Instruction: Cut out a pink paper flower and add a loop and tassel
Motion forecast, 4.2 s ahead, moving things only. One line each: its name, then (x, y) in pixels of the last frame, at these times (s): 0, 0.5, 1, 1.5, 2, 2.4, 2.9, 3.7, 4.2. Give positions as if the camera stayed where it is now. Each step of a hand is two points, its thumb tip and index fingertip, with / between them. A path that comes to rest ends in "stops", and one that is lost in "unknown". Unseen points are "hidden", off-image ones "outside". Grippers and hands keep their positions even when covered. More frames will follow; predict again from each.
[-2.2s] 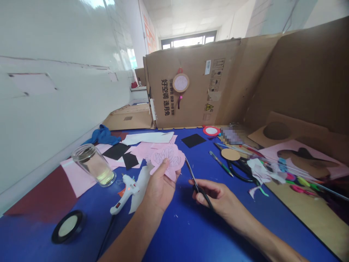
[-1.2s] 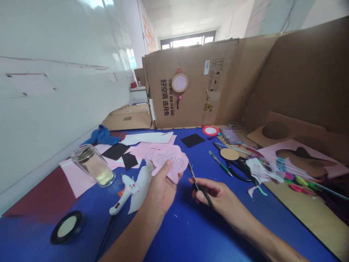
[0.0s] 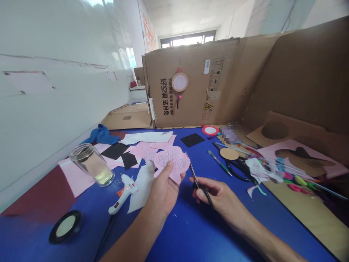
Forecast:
pink paper flower with bead and tassel: (172, 162) (172, 161) (170, 160) (170, 161) (180, 177) (186, 182) (194, 163) (200, 157) (201, 157)
black-handled scissors: (197, 185) (198, 185) (199, 179) (205, 179) (209, 190) (210, 194) (212, 201) stops
left hand: (174, 161)/(168, 153) (173, 160)/(168, 153) (173, 158)/(164, 147) (175, 164)/(169, 146) (182, 184)/(185, 171) (190, 183)/(188, 179) (196, 179)/(195, 177) (198, 181)/(194, 170) (196, 178)/(193, 170)
right hand: (194, 190)/(186, 182) (193, 190)/(186, 182) (194, 186)/(189, 178) (206, 188)/(202, 179) (211, 187)/(206, 180) (197, 191)/(198, 188) (204, 176)/(204, 174) (206, 173)/(207, 172) (207, 171)/(208, 173)

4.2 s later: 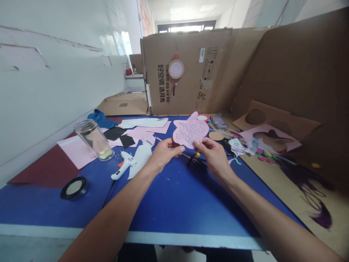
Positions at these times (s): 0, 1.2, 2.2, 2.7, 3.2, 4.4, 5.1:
left hand: (185, 148)/(183, 143) (187, 147)/(182, 148) (182, 141)/(179, 147) (173, 133)/(174, 140) (173, 134)/(172, 138) (182, 139)/(178, 146) (185, 145)/(181, 149)
right hand: (194, 142)/(195, 145) (190, 145)/(188, 144) (189, 147)/(189, 146) (190, 146)/(190, 146) (189, 146)/(190, 146) (189, 147)/(189, 148) (200, 138)/(195, 145)

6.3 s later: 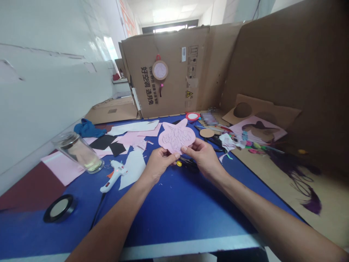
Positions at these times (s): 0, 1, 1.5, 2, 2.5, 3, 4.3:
pink paper flower with bead and tassel: (177, 137) (173, 142) (177, 154) (178, 160) (177, 161) (177, 161) (175, 151)
left hand: (181, 155)/(179, 153) (168, 143)/(166, 143) (173, 147)/(167, 152) (176, 148)/(172, 151) (176, 149)/(171, 153) (171, 144)/(171, 151) (172, 146)/(171, 150)
right hand: (180, 148)/(181, 142) (176, 156)/(178, 148) (181, 146)/(184, 140) (181, 150)/(184, 144) (179, 150)/(182, 142) (180, 148)/(183, 142) (181, 144)/(184, 149)

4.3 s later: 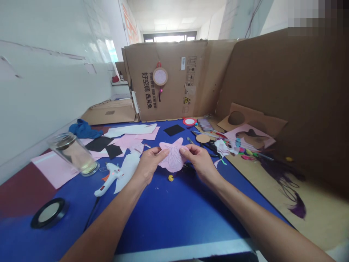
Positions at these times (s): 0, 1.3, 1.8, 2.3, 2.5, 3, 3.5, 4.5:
pink paper flower with bead and tassel: (173, 156) (171, 152) (167, 158) (166, 160) (165, 159) (152, 144) (160, 124) (164, 124)
black-handled scissors: hidden hidden hidden hidden hidden (180, 164) (189, 164) (216, 165)
left hand: (170, 150)/(168, 154) (169, 151)/(168, 149) (167, 149)/(164, 149) (168, 151)/(165, 152) (166, 150)/(162, 150) (151, 136)/(147, 136) (163, 113)/(153, 113) (166, 110)/(156, 112)
right hand: (179, 149)/(181, 153) (177, 152)/(181, 156) (172, 158)/(176, 160) (171, 162)/(175, 163) (171, 160)/(173, 160) (183, 163)/(182, 160) (185, 158)/(183, 153) (169, 160)/(168, 168)

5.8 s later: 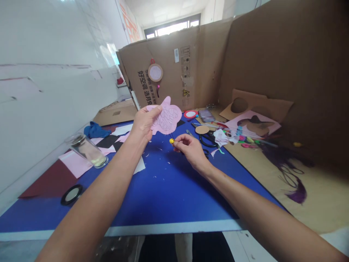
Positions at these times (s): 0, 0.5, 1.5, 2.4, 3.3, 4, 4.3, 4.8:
pink paper flower with bead and tassel: (166, 116) (165, 116) (174, 129) (172, 146) (172, 147) (175, 150) stops
left hand: (165, 106)/(159, 108) (164, 106)/(158, 108) (166, 120)/(165, 122) (172, 145)/(173, 145) (172, 142)/(173, 142) (175, 146)/(174, 146) (171, 142)/(172, 147) (173, 144)/(174, 146)
right hand: (173, 143)/(175, 143) (173, 142)/(176, 143) (179, 133)/(180, 134) (180, 138)/(174, 128) (175, 138)/(180, 139) (176, 137)/(180, 140) stops

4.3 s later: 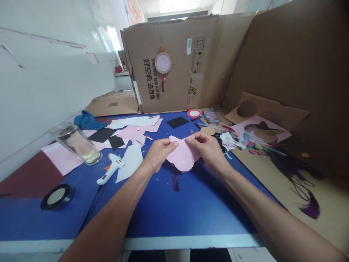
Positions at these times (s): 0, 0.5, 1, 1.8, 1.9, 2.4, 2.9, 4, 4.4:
pink paper flower with bead and tassel: (183, 154) (184, 155) (164, 134) (182, 162) (179, 155) (180, 155) (178, 157) stops
left hand: (180, 143)/(178, 148) (182, 145)/(181, 147) (158, 128)/(152, 132) (180, 153)/(178, 153) (177, 148)/(175, 149) (172, 151)/(178, 148) (173, 159)/(182, 153) (175, 145)/(178, 142) (180, 147)/(184, 148)
right hand: (186, 138)/(189, 142) (184, 139)/(188, 144) (189, 151)/(187, 146) (197, 149)/(194, 150) (197, 149)/(194, 150) (199, 148)/(197, 150) (188, 150)/(181, 149) (183, 142)/(179, 137) (182, 141)/(182, 146)

